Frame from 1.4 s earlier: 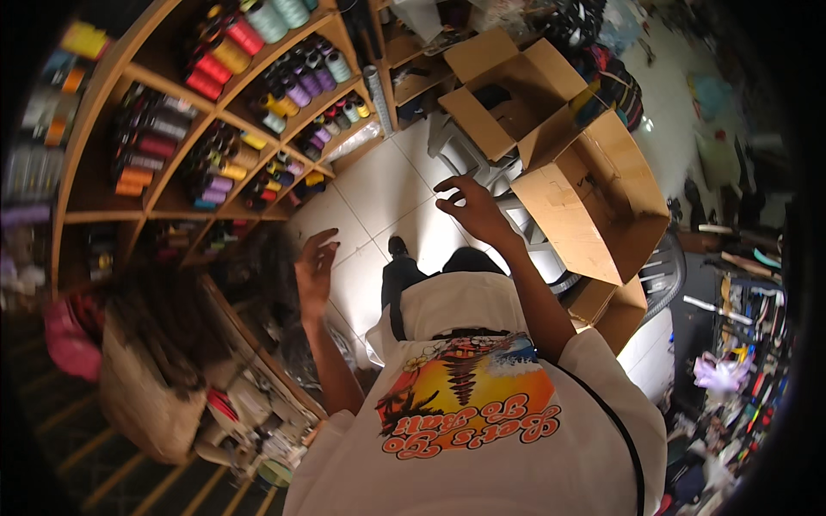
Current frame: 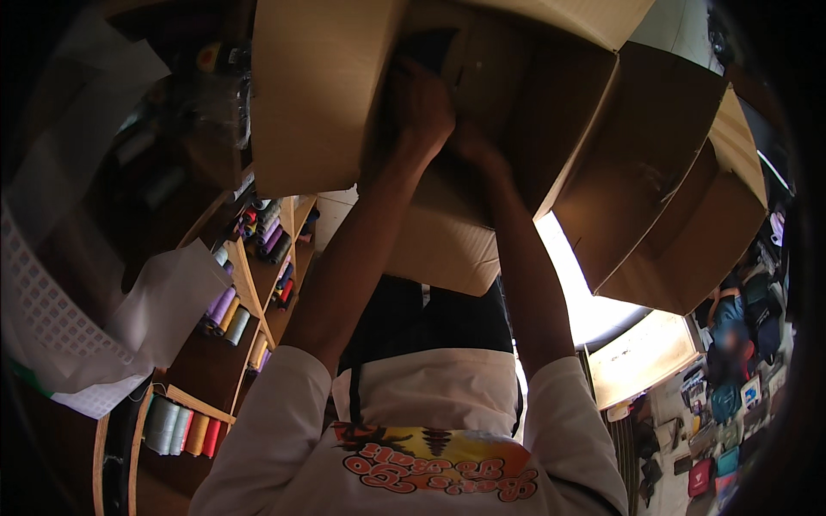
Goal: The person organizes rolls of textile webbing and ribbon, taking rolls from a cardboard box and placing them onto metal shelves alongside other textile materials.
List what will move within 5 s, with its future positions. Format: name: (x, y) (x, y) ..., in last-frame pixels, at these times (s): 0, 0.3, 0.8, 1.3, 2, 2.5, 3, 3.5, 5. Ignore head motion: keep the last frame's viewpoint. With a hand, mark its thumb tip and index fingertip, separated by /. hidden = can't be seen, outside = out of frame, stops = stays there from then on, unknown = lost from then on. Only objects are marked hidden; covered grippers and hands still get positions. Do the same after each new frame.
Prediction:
large black webbing roll: (426, 54) (458, 44) (471, 49) (487, 47) (172, 33) hidden outside (628, 511) (660, 462)
small dark brown webbing roll: hidden hidden hidden (472, 106) (534, 277) (539, 396) (578, 485) (619, 492) (645, 465)
left hand: (433, 91)/(408, 62) (437, 47)/(423, 19) (475, 34)/(451, 23) (486, 42)/(467, 28) (20, 176)/outside unknown
right hand: (437, 130)/(438, 118) (433, 133)/(434, 120) (469, 109)/(469, 103) (476, 101)/(480, 94) (531, 280)/(545, 260) (544, 405)/(557, 379) (579, 493)/(589, 482) (621, 498)/(629, 490) (649, 466)/(651, 455)

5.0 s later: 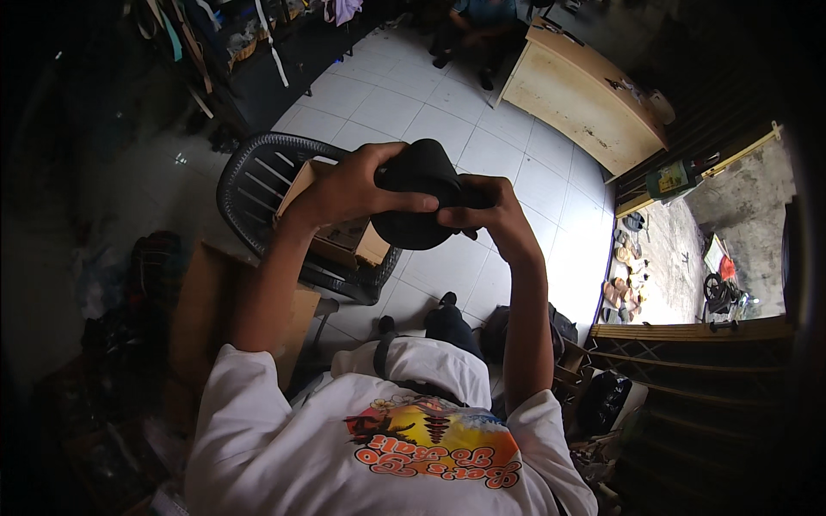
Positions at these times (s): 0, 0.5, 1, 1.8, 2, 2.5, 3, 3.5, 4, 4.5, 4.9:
large black webbing roll: (416, 196) (545, 121) (499, 55) outside outside outside outside outside outside outside outside
small dark brown webbing roll: (474, 206) (566, 145) (524, 58) outside outside outside outside outside outside outside outside
left hand: (441, 209)/(424, 172) (556, 112)/(538, 109) (502, 39)/(497, 53) outside outside outside outside outside outside outside outside
right hand: (443, 217)/(446, 207) (560, 128)/(553, 125) (519, 43)/(509, 54) outside outside outside outside outside outside outside outside

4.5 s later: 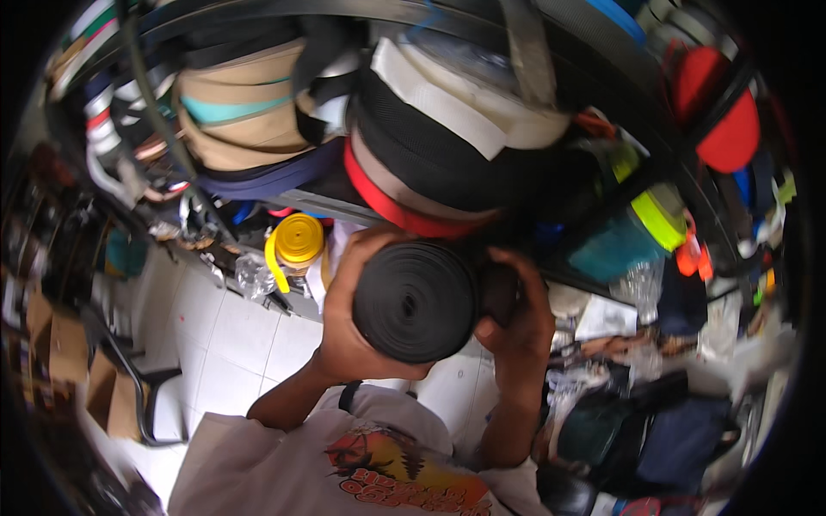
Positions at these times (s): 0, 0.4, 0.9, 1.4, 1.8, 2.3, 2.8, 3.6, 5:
large black webbing roll: (416, 301) (470, 298) (683, 318) (710, 345) (697, 299) (684, 267) (676, 262) hidden hidden
small dark brown webbing roll: (498, 292) (620, 310) (704, 342) (715, 330) (704, 316) (707, 308) (702, 310) (710, 255) hidden
left hand: (434, 347)/(397, 233) (466, 351)/(475, 236) (662, 357)/(700, 275) (690, 374)/(728, 312) (697, 308)/(707, 274) (687, 282)/(691, 246) (679, 272)/(673, 249) (674, 263)/(672, 236) (658, 390)/(660, 379)
right hand: (463, 324)/(498, 251) (594, 315)/(637, 291) (692, 345)/(715, 333) (710, 330)/(722, 327) (698, 318)/(709, 314) (700, 313)/(713, 306) (697, 313)/(707, 307) (710, 259)/(713, 248) (704, 333)/(703, 326)

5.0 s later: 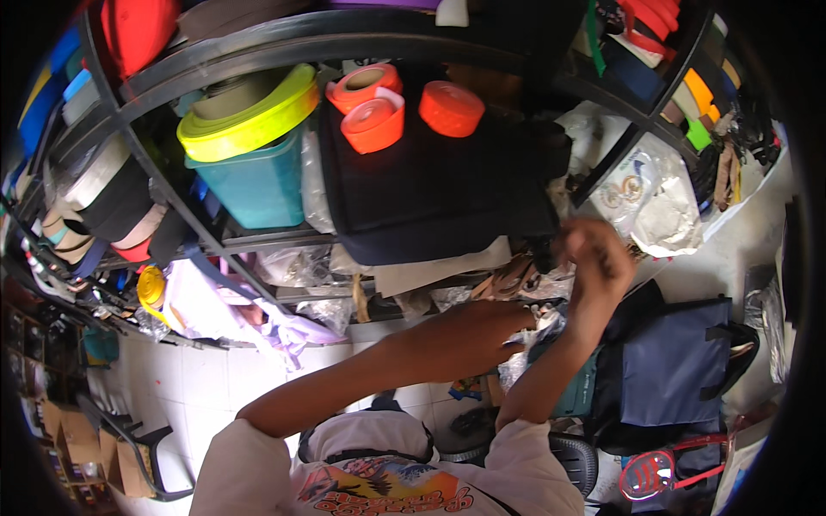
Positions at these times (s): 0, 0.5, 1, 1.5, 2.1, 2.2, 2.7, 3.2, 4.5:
left hand: (522, 351)/(528, 330) (134, 438)/(121, 423) (121, 500)/(112, 495) unknown
right hand: (571, 235)/(566, 223) (137, 423)/(136, 414) (118, 481)/(118, 477) (99, 508)/(101, 507) unknown

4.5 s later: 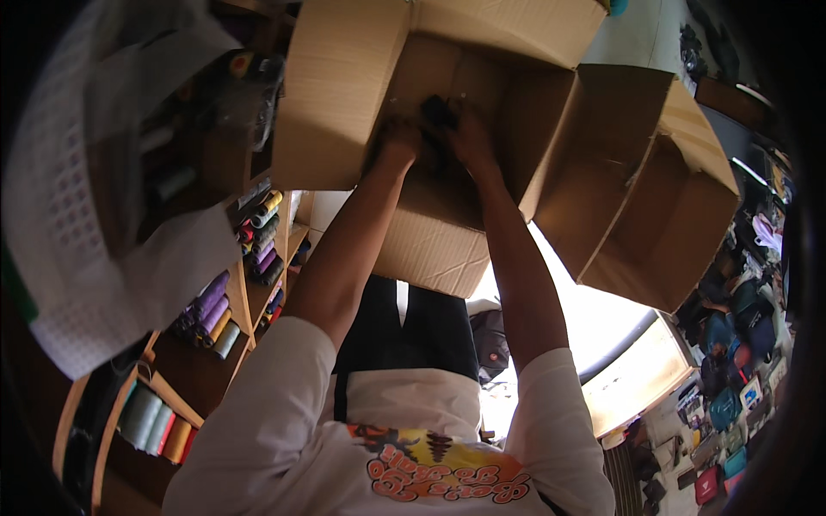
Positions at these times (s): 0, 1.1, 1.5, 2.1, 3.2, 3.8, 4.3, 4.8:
navy blue webbing roll: (439, 112) (543, 159) (605, 318) (602, 450) (611, 497) (628, 484) (635, 480) (677, 451)
small black webbing roll: (416, 142) (459, 116) (556, 272) (596, 434) (613, 488) (634, 474) (642, 469) (678, 444)
left hand: (412, 136)/(409, 124) (464, 142)/(449, 94) (574, 297)/(596, 237) (593, 458)/(602, 425) (609, 504)/(613, 486) (629, 488)/(630, 473) (637, 479)/(640, 469) (679, 455)/(677, 445)
right hand: (439, 126)/(453, 98) (545, 178)/(558, 138) (599, 342)/(641, 298) (598, 458)/(625, 440) (604, 505)/(611, 491) (627, 491)/(625, 483) (634, 486)/(635, 481) (676, 457)/(678, 449)

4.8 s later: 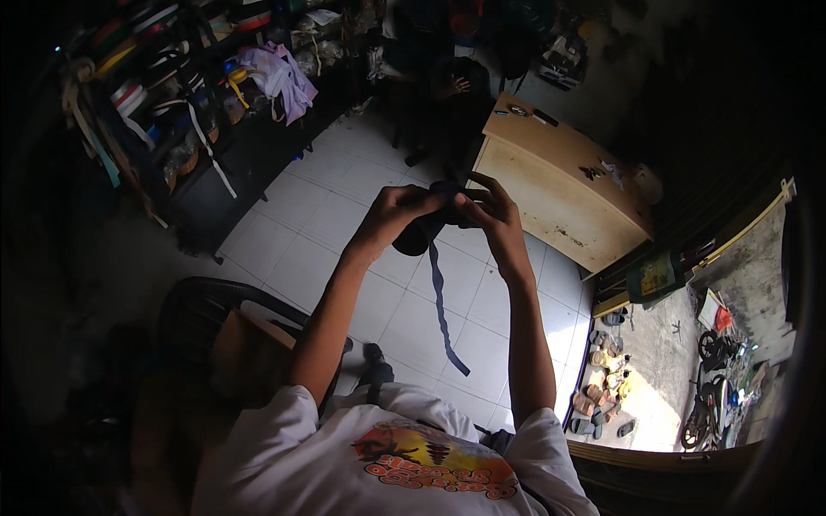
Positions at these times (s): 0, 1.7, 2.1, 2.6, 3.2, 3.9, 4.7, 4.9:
navy blue webbing roll: (449, 201) (367, 27) (356, 23) (352, 12) (326, 7) (304, 11) (293, 20) (289, 22)
small black webbing roll: (412, 235) (355, 47) (344, 39) (340, 23) (321, 16) hidden hidden (296, 28)
left hand: (442, 198)/(442, 208) (368, 31)/(365, 39) (354, 25)/(352, 32) (351, 13)/(344, 19) (329, 12)/(323, 16) (307, 16)/(299, 15) (299, 22)/(294, 22) (301, 24)/(290, 27)
right hand: (460, 194)/(466, 178) (371, 23)/(372, 23) (357, 20)/(360, 20) (352, 10)/(347, 8) (326, 7)/(325, 3) (304, 10)/(301, 8) (294, 18)/(294, 18) (292, 20)/(287, 18)

